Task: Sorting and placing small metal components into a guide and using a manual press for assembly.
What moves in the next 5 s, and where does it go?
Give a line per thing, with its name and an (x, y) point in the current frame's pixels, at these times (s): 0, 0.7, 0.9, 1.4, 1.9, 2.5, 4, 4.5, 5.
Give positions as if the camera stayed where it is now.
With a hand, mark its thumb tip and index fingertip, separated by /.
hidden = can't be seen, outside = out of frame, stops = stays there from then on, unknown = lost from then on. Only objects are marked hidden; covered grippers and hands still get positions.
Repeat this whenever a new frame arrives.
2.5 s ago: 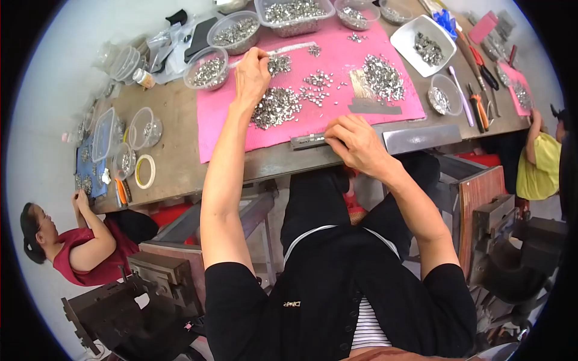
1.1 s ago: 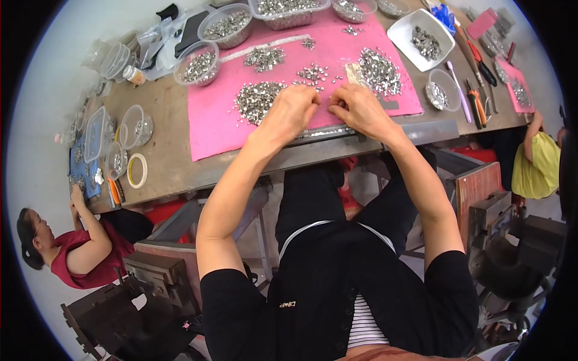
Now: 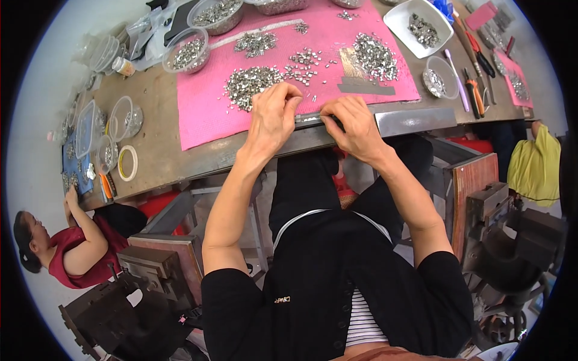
slotted steel guide block: (309, 120) (324, 119) (327, 119) (312, 119) (312, 119) (310, 119) (332, 114) stops
left hand: (297, 97)/(295, 95) (317, 120)/(315, 116) (318, 121)/(315, 116) (248, 59)/(245, 55) (244, 53)/(241, 55) (299, 74)/(302, 67) (317, 115)/(317, 109) stops
right hand: (324, 119)/(328, 114) (316, 96)/(320, 92) (315, 93)/(320, 91) (320, 86)/(324, 83) (322, 88)/(323, 83) (332, 115)/(333, 111) (355, 102)/(353, 94) stops

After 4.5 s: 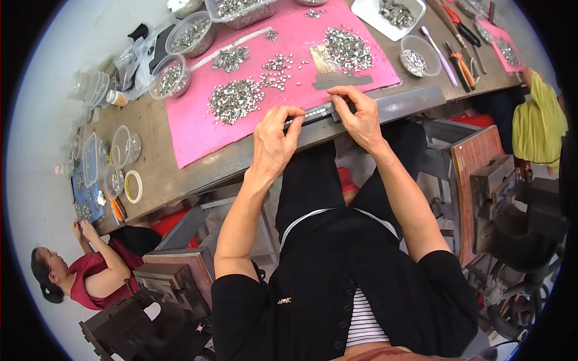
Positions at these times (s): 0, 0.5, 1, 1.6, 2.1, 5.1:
slotted steel guide block: (314, 115) (315, 113) (307, 121) (491, 182) (489, 180) (492, 193)
left hand: (299, 119)/(298, 113) (300, 121)/(298, 114) (276, 136)/(267, 122) (490, 153)/(497, 148) (502, 169)/(506, 161) (488, 194)/(496, 186)
right hand: (335, 98)/(331, 91) (333, 98)/(328, 91) (343, 131)/(341, 102) (481, 208)/(493, 212) (490, 230)/(504, 236) unknown

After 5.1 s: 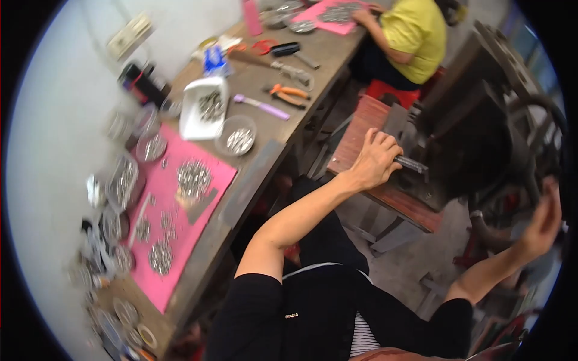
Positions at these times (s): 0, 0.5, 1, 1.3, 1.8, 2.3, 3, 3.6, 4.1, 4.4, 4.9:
slotted steel guide block: (403, 162) (229, 238) (190, 241) (192, 240) (188, 247) (190, 243) stops
dark steel cover bar: hidden (237, 230) (198, 232) (199, 235) (176, 279) stops
left hand: (398, 167)/(400, 154) (245, 238)/(233, 231) (201, 242)/(193, 234) (205, 246)/(194, 239) (181, 287)/(184, 277) (186, 254)/(181, 247) (210, 190)/(206, 186) (194, 212)/(192, 210) (203, 233)/(199, 232) (202, 231)/(199, 228) (210, 189)/(209, 184)

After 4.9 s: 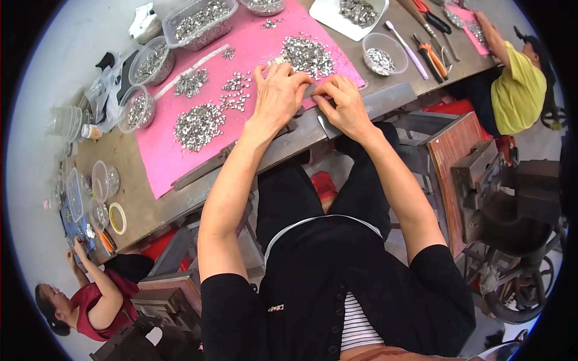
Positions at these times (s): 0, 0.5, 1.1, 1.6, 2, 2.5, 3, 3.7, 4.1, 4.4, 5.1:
slotted steel guide block: (284, 129) (284, 129) (284, 129) (284, 129) (284, 129) (284, 129) (284, 129) (284, 129) (284, 129) (284, 129) (265, 133)
left hand: (305, 85)/(307, 80) (305, 85)/(306, 80) (275, 82)/(273, 78) (264, 98)/(264, 95) (284, 101)/(287, 97) (274, 102)/(274, 97) (276, 104)/(272, 100) (263, 111)/(262, 107) (266, 131)/(262, 127) (267, 131)/(265, 125) (254, 138)/(232, 119)
right hand: (317, 98)/(319, 93) (319, 98)/(320, 93) (310, 104)/(313, 101) (283, 125)/(282, 120) (375, 55)/(375, 49) (379, 58)/(381, 56) (358, 64)/(358, 61) (324, 85)/(323, 82) (314, 95)/(316, 92) (288, 121)/(288, 116) (284, 122)/(285, 110)

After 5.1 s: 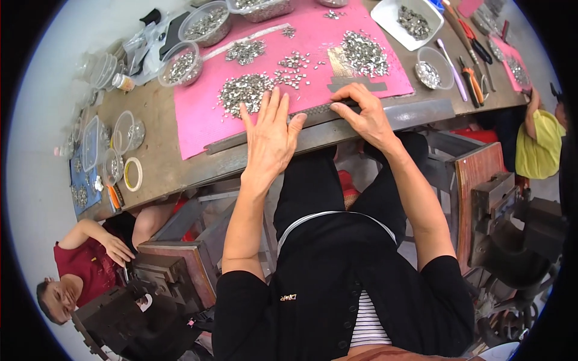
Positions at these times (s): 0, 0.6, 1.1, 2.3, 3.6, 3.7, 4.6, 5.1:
slotted steel guide block: (317, 114) (307, 117) (294, 121) stops
left hand: (301, 117)/(281, 94) (279, 121)/(265, 99) (271, 121)/(269, 108) (267, 114)/(263, 111) (294, 121)/(291, 116) (293, 121)/(290, 115) (294, 118)/(288, 112) (255, 111)/(253, 105)
right hand: (332, 109)/(336, 98) (329, 105)/(330, 99) (298, 94)/(290, 90) (307, 118)/(306, 113) (287, 98)/(286, 93) (286, 98)/(286, 94) (311, 116)/(309, 110) (312, 120)/(308, 114)

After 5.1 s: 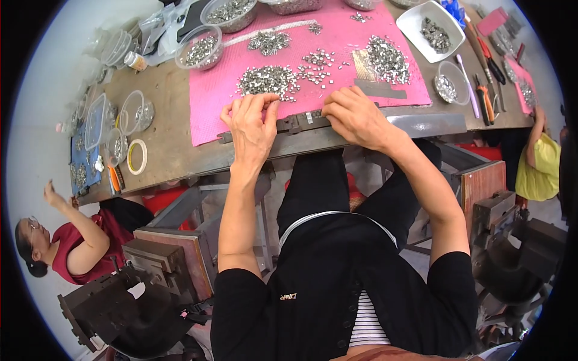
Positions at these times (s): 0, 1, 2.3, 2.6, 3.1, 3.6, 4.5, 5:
left hand: (274, 104)/(273, 97) (279, 108)/(279, 103) (283, 103)/(279, 102) (313, 113)/(311, 110) (316, 114)/(314, 111) (284, 100)/(281, 99) (282, 105)/(281, 102) (282, 106)/(279, 104)
right hand: (331, 119)/(329, 113) (303, 96)/(302, 93) (300, 99)/(299, 96) (332, 102)/(335, 97) (336, 119)/(333, 112) (301, 89)/(303, 84) (340, 114)/(342, 110) (338, 113)/(337, 109)

